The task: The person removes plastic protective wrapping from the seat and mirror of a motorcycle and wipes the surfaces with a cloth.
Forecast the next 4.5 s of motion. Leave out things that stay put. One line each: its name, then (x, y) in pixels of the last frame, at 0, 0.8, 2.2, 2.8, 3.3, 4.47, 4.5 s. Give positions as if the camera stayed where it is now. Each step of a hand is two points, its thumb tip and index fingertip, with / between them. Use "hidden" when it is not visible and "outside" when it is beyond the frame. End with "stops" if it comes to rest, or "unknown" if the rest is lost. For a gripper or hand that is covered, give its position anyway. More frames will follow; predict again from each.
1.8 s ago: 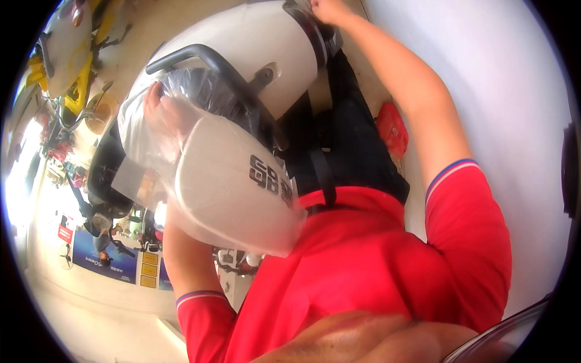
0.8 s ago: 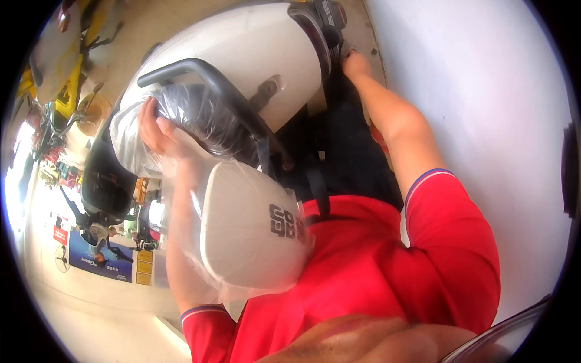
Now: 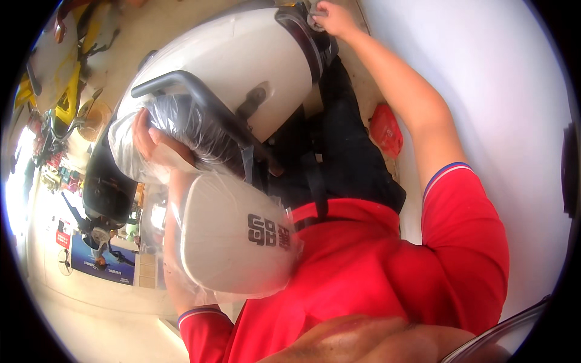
grey-brown wiping cloth: (315, 16) (336, 27) (336, 59) (327, 57) (307, 103) (306, 9) (306, 6)
left hand: (153, 125)/(146, 108) (153, 128)/(146, 110) (154, 128)/(144, 109) (153, 120)/(146, 105) (155, 118)/(144, 102) (162, 117)/(153, 103) (162, 117)/(152, 102)
right hand: (312, 15)/(315, 7) (336, 29)/(338, 23) (332, 65)/(334, 59) (326, 54)/(326, 52) (307, 96)/(302, 94) (317, 20)/(314, 12) (318, 21)/(314, 13)

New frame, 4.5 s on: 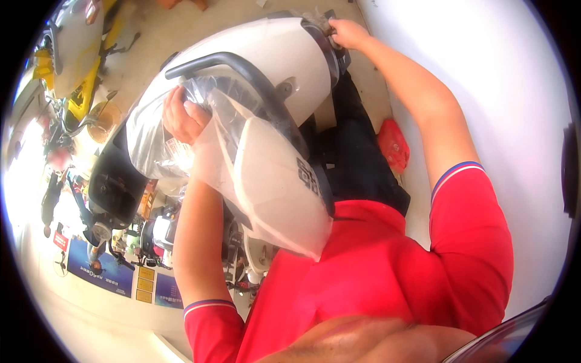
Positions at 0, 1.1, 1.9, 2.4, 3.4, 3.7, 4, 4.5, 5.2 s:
grey-brown wiping cloth: (320, 20) (320, 17) (311, 22) (334, 38) (289, 21) (271, 16) (286, 17) hidden hidden
left hand: (191, 102)/(182, 88) (193, 99)/(185, 85) (192, 100)/(185, 86) (193, 98)/(186, 85) (197, 94)/(189, 81) (200, 93)/(191, 79) (202, 90)/(193, 77) unknown
right hand: (331, 34)/(328, 27) (324, 20)/(320, 14) (314, 27)/(312, 18) (337, 53)/(334, 45) (239, 22)/(245, 23) (277, 18)/(277, 15) (296, 35)/(292, 23) (220, 55)/(198, 52) (304, 65)/(294, 56)

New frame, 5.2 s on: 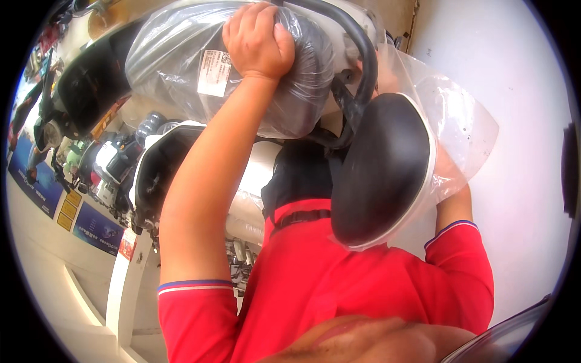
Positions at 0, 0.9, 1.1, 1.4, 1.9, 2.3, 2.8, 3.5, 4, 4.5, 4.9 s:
grey-brown wiping cloth: hidden hidden hidden hidden (501, 123) (388, 200) (251, 143) (309, 129) (373, 65) (368, 77) (362, 95)
left hand: (280, 25)/(280, 8) (280, 18)/(274, 3) (281, 15)/(274, 2) (280, 16)/(270, 3) (292, 5)/(282, 1) (267, 71)/(283, 55) (246, 126)/(255, 107) (310, 132)/(304, 119) (373, 81)/(365, 62) (365, 82)/(356, 72) (357, 101)/(355, 97)
right hand: (361, 66)/(356, 53) (373, 100)/(369, 94) (376, 106)/(372, 101) (381, 115)/(375, 110) (505, 148)/(508, 134) (424, 287)/(454, 266) (288, 199)/(286, 189) (387, 114)/(377, 102) (414, 118)/(397, 111) (409, 123)/(393, 118) (410, 121)/(394, 116)

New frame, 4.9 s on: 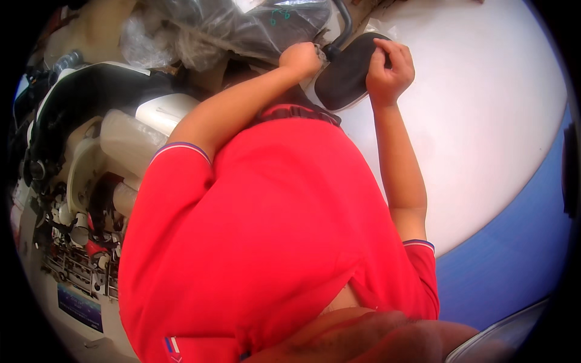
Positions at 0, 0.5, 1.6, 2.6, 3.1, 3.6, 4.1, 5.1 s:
grey-brown wiping cloth: (320, 54) (337, 47) (303, 72) (307, 77) (326, 51) (321, 56) (322, 56) (309, 73)
left hand: (317, 57)/(312, 56) (334, 50)/(329, 50) (292, 74)/(291, 71) (304, 80)/(308, 56) (328, 62)/(328, 40) (325, 67)/(312, 62) (328, 62)/(317, 57) (311, 71)/(305, 66)

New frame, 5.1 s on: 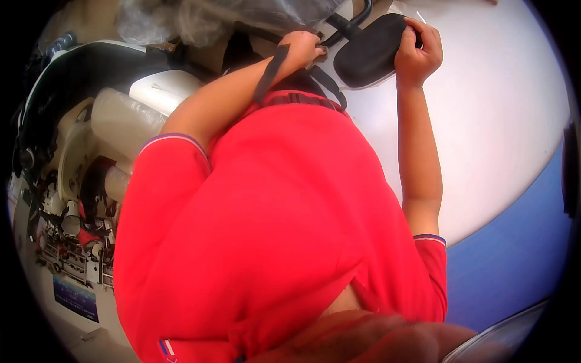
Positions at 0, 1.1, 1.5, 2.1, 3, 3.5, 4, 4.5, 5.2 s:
grey-brown wiping cloth: (320, 52) (191, 15) outside (301, 3) (221, 9) outside (190, 53) (214, 54) outside
left hand: (322, 50)/(315, 45) (203, 18)/(198, 22) outside outside (182, 16)/(174, 15) (235, 6)/(231, 10) (184, 62)/(186, 66) (202, 55)/(202, 55) (171, 0)/outside
right hand: (410, 29)/(406, 22) (412, 30)/(408, 22) (413, 31)/(408, 24) (412, 33)/(408, 26) (419, 33)/(414, 27) (424, 34)/(420, 26) (422, 33)/(419, 25) (417, 29)/(412, 22) (412, 27)/(408, 20)

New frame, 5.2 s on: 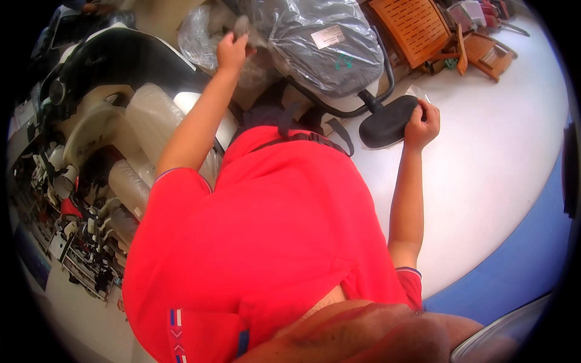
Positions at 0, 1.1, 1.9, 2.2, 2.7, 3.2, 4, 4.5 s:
grey-brown wiping cloth: (245, 31) (279, 27) (315, 28) (329, 30) (293, 5) outside outside (351, 71)
left hand: (247, 35)/(250, 34) (292, 35)/(274, 22) outside (323, 30)/(320, 26) outside outside outside (338, 73)/(339, 69)
right hand: (421, 107)/(419, 100) (420, 111)/(418, 104) (421, 119)/(419, 112) (420, 121)/(419, 113) (419, 123)/(418, 115) (418, 119)/(417, 111) (418, 114)/(418, 107) (419, 114)/(419, 107)

